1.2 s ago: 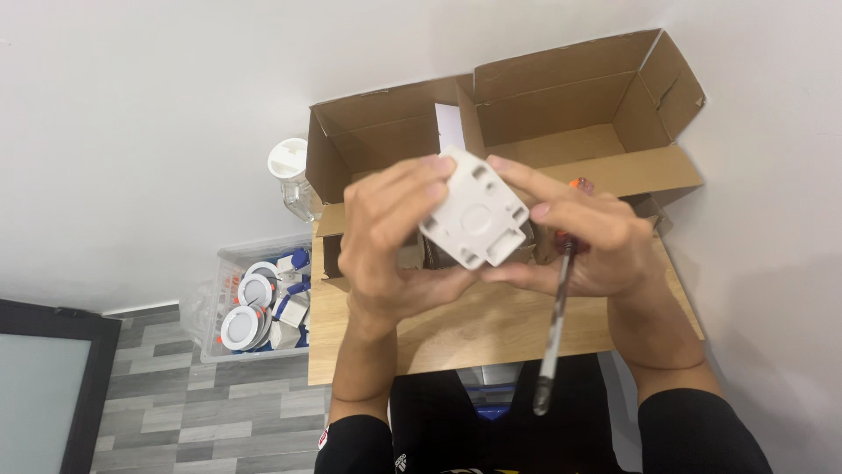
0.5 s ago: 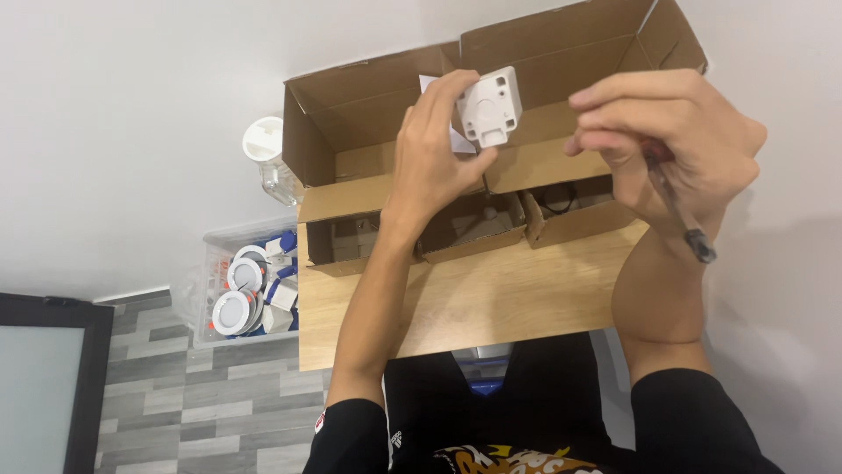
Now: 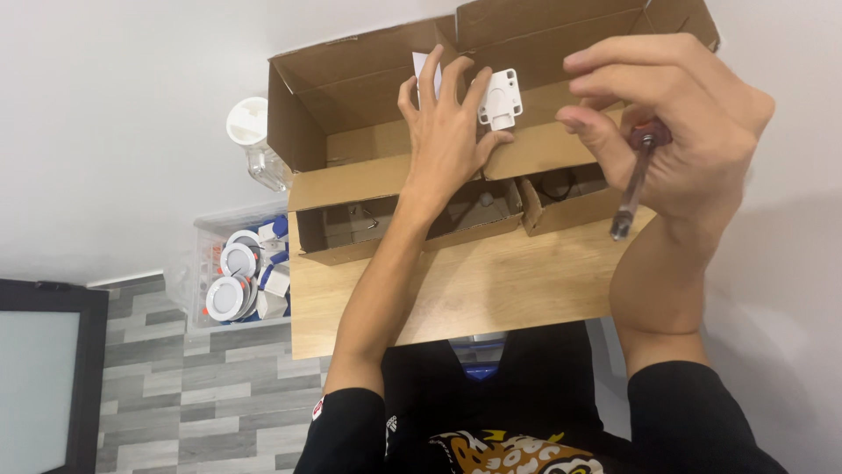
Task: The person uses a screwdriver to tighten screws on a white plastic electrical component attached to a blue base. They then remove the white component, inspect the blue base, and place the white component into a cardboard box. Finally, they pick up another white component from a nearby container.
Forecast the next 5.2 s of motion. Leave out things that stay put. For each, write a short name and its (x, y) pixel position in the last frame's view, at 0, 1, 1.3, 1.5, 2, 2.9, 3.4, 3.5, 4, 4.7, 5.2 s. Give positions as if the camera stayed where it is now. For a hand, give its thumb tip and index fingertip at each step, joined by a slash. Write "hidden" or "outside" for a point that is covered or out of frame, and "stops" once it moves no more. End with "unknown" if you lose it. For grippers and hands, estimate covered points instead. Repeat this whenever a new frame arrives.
orange-handled screwdriver: (641, 163) (514, 272) (540, 277) (559, 265) (565, 259) (558, 263) stops
white component with blue cap: (274, 280) (274, 280) (274, 280) (274, 280) (280, 277) (248, 325) (431, 315) (441, 313) (449, 332) (446, 326) (447, 335)
left hand: (512, 138)/(485, 75) (288, 225)/(261, 213) (250, 299)/(233, 295) (263, 310)/(246, 307) (284, 293)/(265, 266) (264, 336)/(223, 306) (447, 338)/(411, 309) (456, 335)/(420, 309) (451, 353)/(451, 322) (463, 341)/(451, 328) (456, 339)/(461, 322)
right hand: (565, 97)/(583, 84) (473, 290)/(482, 281) (492, 282)/(493, 285) (506, 270)/(505, 272) (518, 269)/(508, 273) (516, 275)/(514, 275) (429, 346)/(440, 292) (433, 341)/(442, 293) (446, 348)/(444, 311) (447, 349)/(449, 306) (438, 350)/(446, 303)

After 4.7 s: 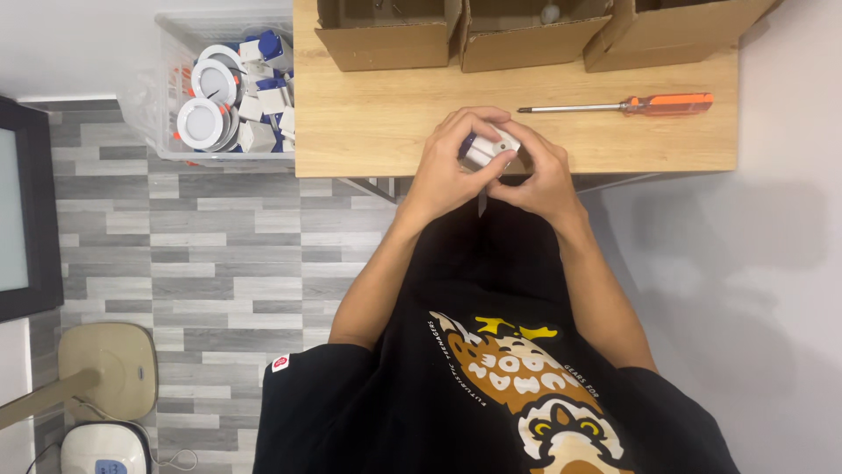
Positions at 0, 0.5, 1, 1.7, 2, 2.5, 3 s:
white component with blue cap: (489, 147) (492, 153) (508, 115) (497, 138) (504, 137) (510, 137) (494, 142)
left hand: (514, 157)/(503, 141) (507, 154)/(521, 131) (502, 139)/(529, 132) (501, 122)/(524, 127) (524, 135)/(522, 120) (518, 124)/(541, 128) (513, 151)/(524, 134)
right hand: (481, 177)/(497, 124) (474, 175)/(497, 118) (487, 157)/(504, 100) (474, 160)/(501, 109) (478, 168)/(503, 127) (477, 159)/(506, 107) (474, 165)/(503, 117)

